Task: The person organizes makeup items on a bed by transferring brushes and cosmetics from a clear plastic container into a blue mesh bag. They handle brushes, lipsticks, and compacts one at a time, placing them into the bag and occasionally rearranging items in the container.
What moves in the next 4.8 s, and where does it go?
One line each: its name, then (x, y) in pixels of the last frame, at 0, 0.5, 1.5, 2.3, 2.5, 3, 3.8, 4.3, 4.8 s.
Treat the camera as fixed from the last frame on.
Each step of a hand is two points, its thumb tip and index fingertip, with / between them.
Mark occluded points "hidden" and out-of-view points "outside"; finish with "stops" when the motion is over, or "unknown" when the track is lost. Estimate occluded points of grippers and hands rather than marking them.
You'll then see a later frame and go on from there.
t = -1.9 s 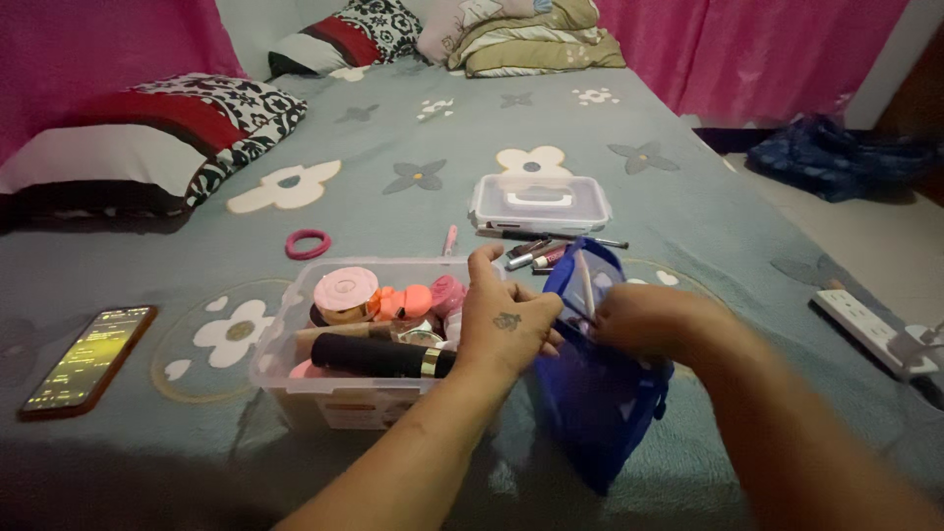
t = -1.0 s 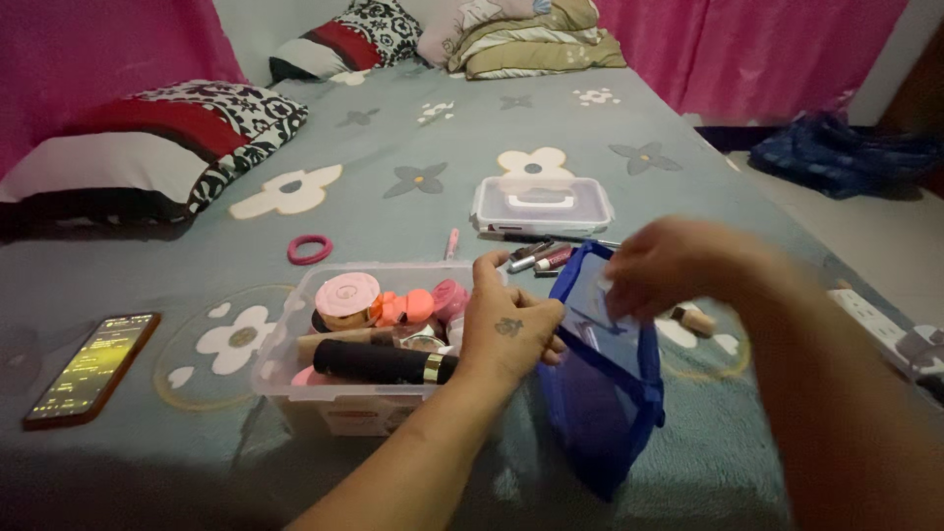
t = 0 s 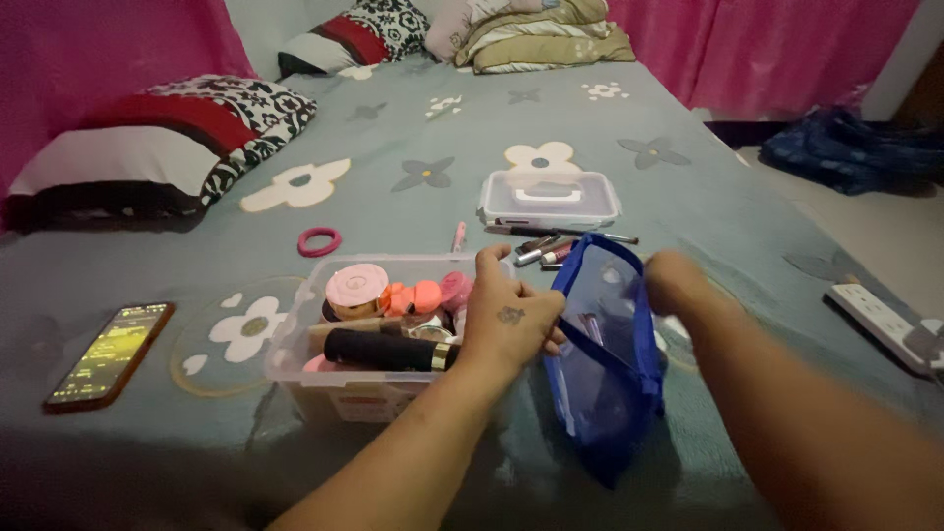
small dark-tipped cosmetic stick: hidden hidden (677, 297) (677, 255) (651, 218) (567, 261) hidden hidden hidden
right hand: (632, 296)/(647, 292) (605, 330)/(603, 326) (666, 284)/(691, 271) (667, 273)/(680, 251) (645, 236)/(656, 211) (565, 282)/(569, 253) (570, 310)/(573, 311) (570, 300)/(577, 287) (588, 268)/(598, 254)

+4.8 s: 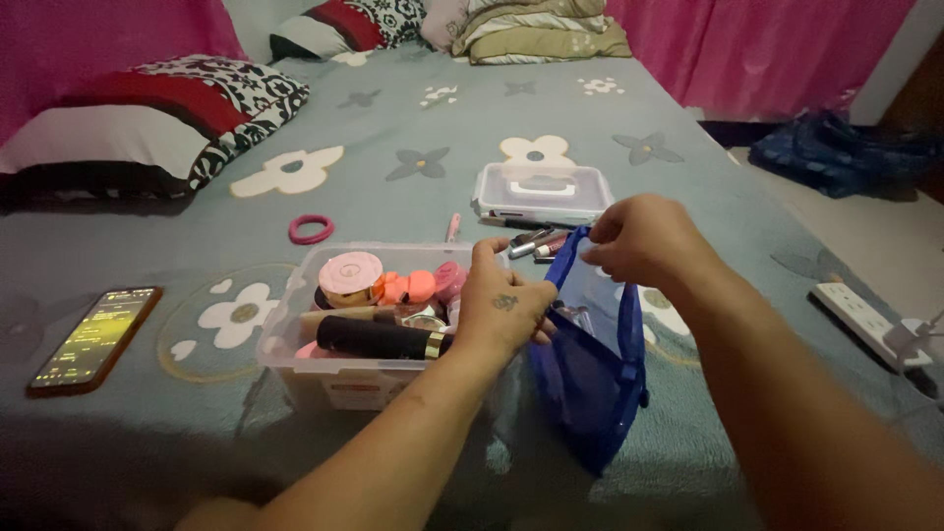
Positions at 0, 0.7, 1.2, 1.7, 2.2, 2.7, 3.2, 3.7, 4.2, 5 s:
blue mesh bag: (593, 351) (589, 331) (581, 329) (584, 331) (584, 342) (587, 356) (587, 357) (583, 345) (575, 331) (573, 316)
bunch of lipstick tubes: (537, 245) (537, 245) (532, 235) (554, 222) (589, 202) (572, 305) (573, 314) (574, 322) stops
right hand: (585, 258)/(595, 245) (598, 226)/(604, 217) (554, 256)/(540, 229) (550, 277)/(533, 250) (578, 228)/(583, 252) (565, 310)/(585, 330) (567, 318)/(577, 326) (603, 204)/(608, 213) (545, 226)/(536, 206) (525, 250)/(520, 236)

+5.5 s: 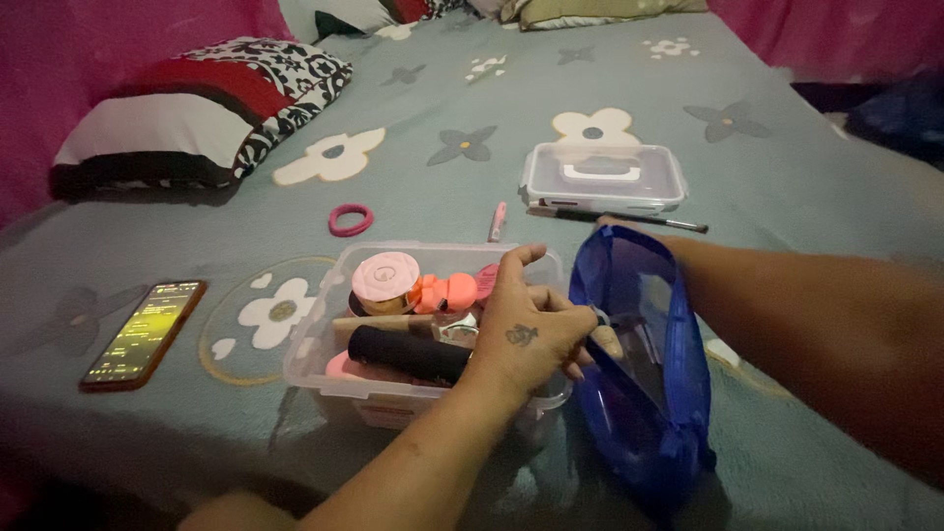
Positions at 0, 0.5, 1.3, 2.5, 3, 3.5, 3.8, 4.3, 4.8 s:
blue mesh bag: (643, 366) (651, 413) (693, 528) (604, 348) (579, 315) (570, 312) (580, 321) (624, 388) (678, 474)
clear lid with white handle: (603, 176) (603, 176) (603, 176) (595, 177) (582, 164) (588, 173) stops
bunch of dark makeup brushes: (603, 230) (657, 217) hidden hidden hidden hidden hidden hidden hidden
bunch of makeup pencils and thin brush: (608, 217) (608, 217) (608, 217) (608, 217) (608, 217) (506, 202) (574, 189) (638, 234) (757, 277)
left hand: (588, 316)/(541, 254) (589, 313)/(541, 253) (595, 323)/(544, 260) (594, 318)/(562, 259) (589, 318)/(559, 258) (590, 318)/(563, 258) (616, 318)/(556, 262) (606, 331)/(558, 251) (594, 331)/(546, 264)
right hand: (575, 255)/(577, 247) (644, 168)/(630, 169) (625, 337)/(623, 340) (646, 200)/(652, 207) (631, 162)/(630, 156) (543, 239)/(549, 221) (597, 209)/(605, 197) (651, 267)/(651, 258) (669, 200)/(668, 218)

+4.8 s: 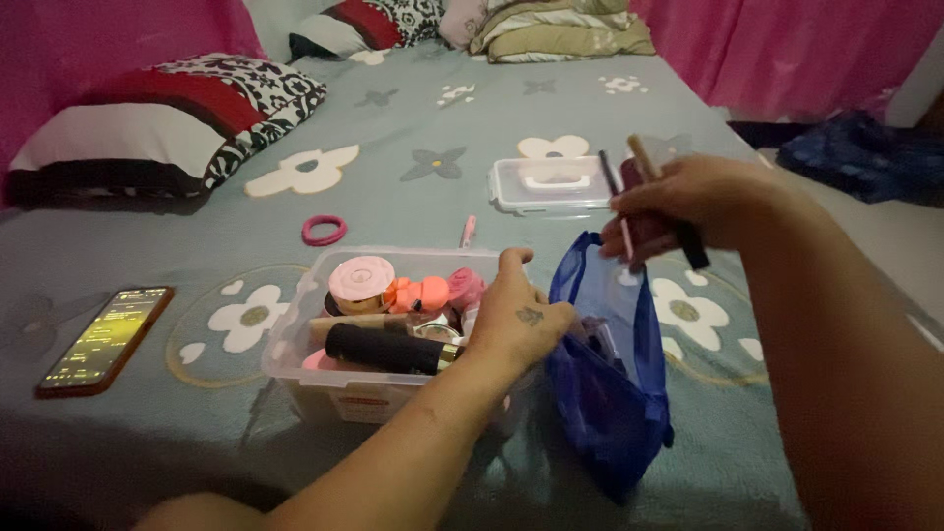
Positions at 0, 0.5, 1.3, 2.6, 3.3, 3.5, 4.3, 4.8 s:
blue mesh bag: (611, 366) (657, 425) (668, 426) (665, 335) stops
clear plastic container: (394, 339) (394, 339) (394, 339) (394, 339) (394, 339) (394, 339) (394, 339) (415, 343)
black bottle with gold band: (398, 350) (398, 350) (398, 350) (398, 350) (385, 275) (359, 254) (361, 260) (376, 267)
bunch of makeup pencils and thin brush: (646, 209) (623, 318) (616, 323) hidden hidden hidden hidden hidden
left hand: (563, 311)/(524, 255) (569, 313)/(528, 258) (576, 316)/(533, 257) (441, 266)/(459, 240) (401, 290)/(403, 269) (375, 261)/(371, 241) (377, 271)/(368, 253) (392, 274)/(385, 257)
right hand: (626, 201)/(626, 218) (599, 336)/(621, 336) (616, 272)/(629, 282) (667, 198)/(676, 193) (521, 251)/(517, 251) (474, 314)/(473, 301) (470, 348)/(471, 344) (520, 316)/(545, 325)

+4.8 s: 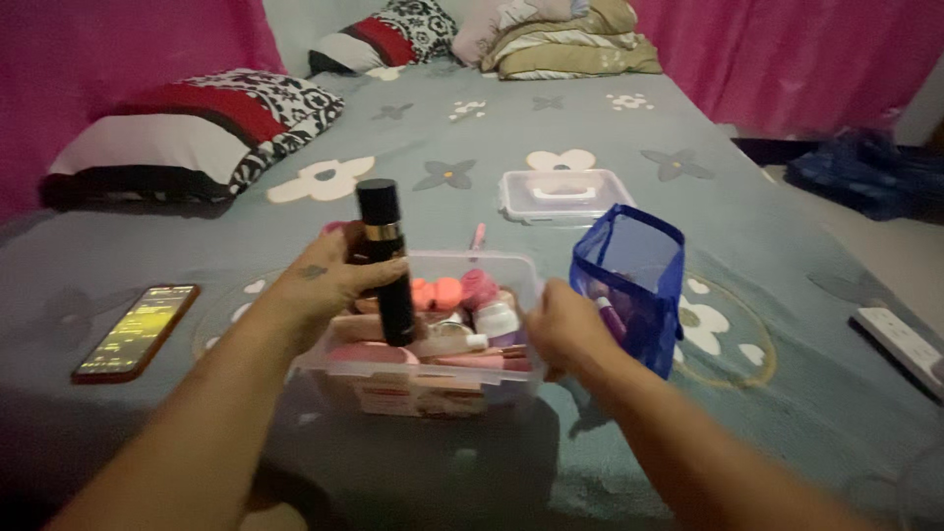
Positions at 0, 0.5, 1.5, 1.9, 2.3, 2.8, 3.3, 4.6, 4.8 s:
clear plastic container: (422, 336) (527, 343) (554, 343) stops
black bottle with gold band: (388, 263) (471, 279) (489, 284) (499, 272) (485, 258) (484, 268) (480, 259) stops
pink cosmetic tube: (460, 361) (460, 361) (567, 371) (574, 320) (626, 217) (590, 351) hidden hidden hidden
flat beige makeup case: (363, 327) (363, 327) (363, 327) (363, 327) (363, 327) (363, 327) (363, 327) (514, 330) (565, 331)
left hand: (404, 264)/(397, 250) (485, 280)/(478, 260) (506, 285)/(499, 266) (525, 271)/(524, 248) (530, 240)/(520, 231) (528, 263)/(513, 246) (524, 257)/(507, 236) stops
right hand: (520, 309)/(544, 319) (641, 326)/(650, 327) (604, 378)/(614, 381) (586, 325)/(587, 321) (653, 237)/(644, 234) (608, 352)/(602, 341) (598, 369)/(597, 359) (525, 339)/(537, 324) (594, 333)/(591, 324)

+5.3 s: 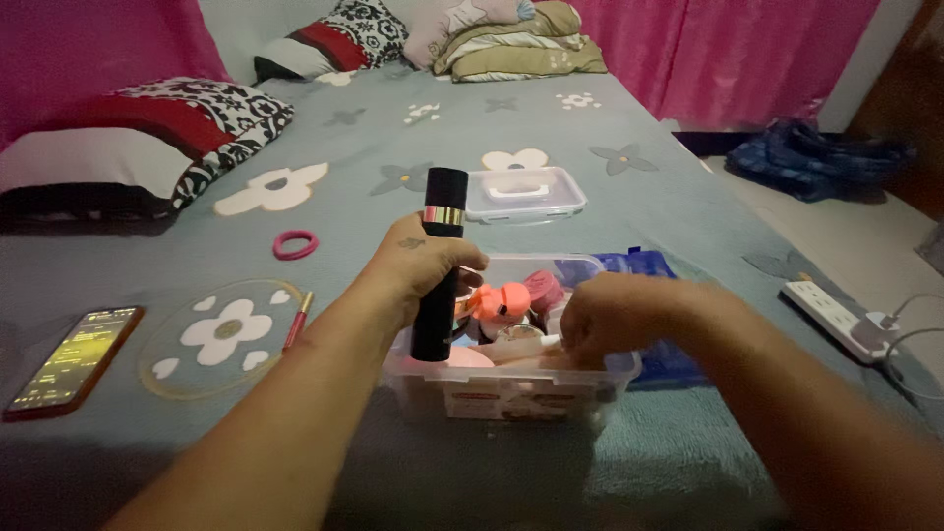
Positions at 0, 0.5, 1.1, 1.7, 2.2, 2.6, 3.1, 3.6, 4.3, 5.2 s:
black bottle with gold band: (438, 265) (431, 258) (532, 293) (547, 327) (538, 291) (500, 303) (509, 341) (510, 338) (490, 350) (473, 351)
orange round makeup case: (500, 302) (500, 302) (500, 302) (500, 302) (502, 300) (503, 298) (504, 295) (502, 288) (572, 246) (439, 260)
translucent tube with orange end: (522, 347) (509, 349) (614, 231) (603, 225) (562, 287) hidden hidden hidden hidden hidden
left hand: (481, 260)/(463, 239) (476, 246)/(456, 232) (572, 296)/(554, 286) (588, 344)/(572, 327) (566, 318)/(572, 278) (526, 327)/(527, 291) (524, 369)/(533, 326) (526, 359)/(529, 333) (502, 375)/(527, 329) (438, 230)/(433, 235)
right hand: (577, 359)/(580, 353) (502, 364)/(554, 358) (621, 248)/(619, 240) (609, 240)/(608, 235) (588, 288)/(581, 275) (557, 352)/(548, 339) (517, 290)/(509, 274) (507, 294)/(515, 282) (577, 247)/(576, 241) (500, 279)/(505, 263)

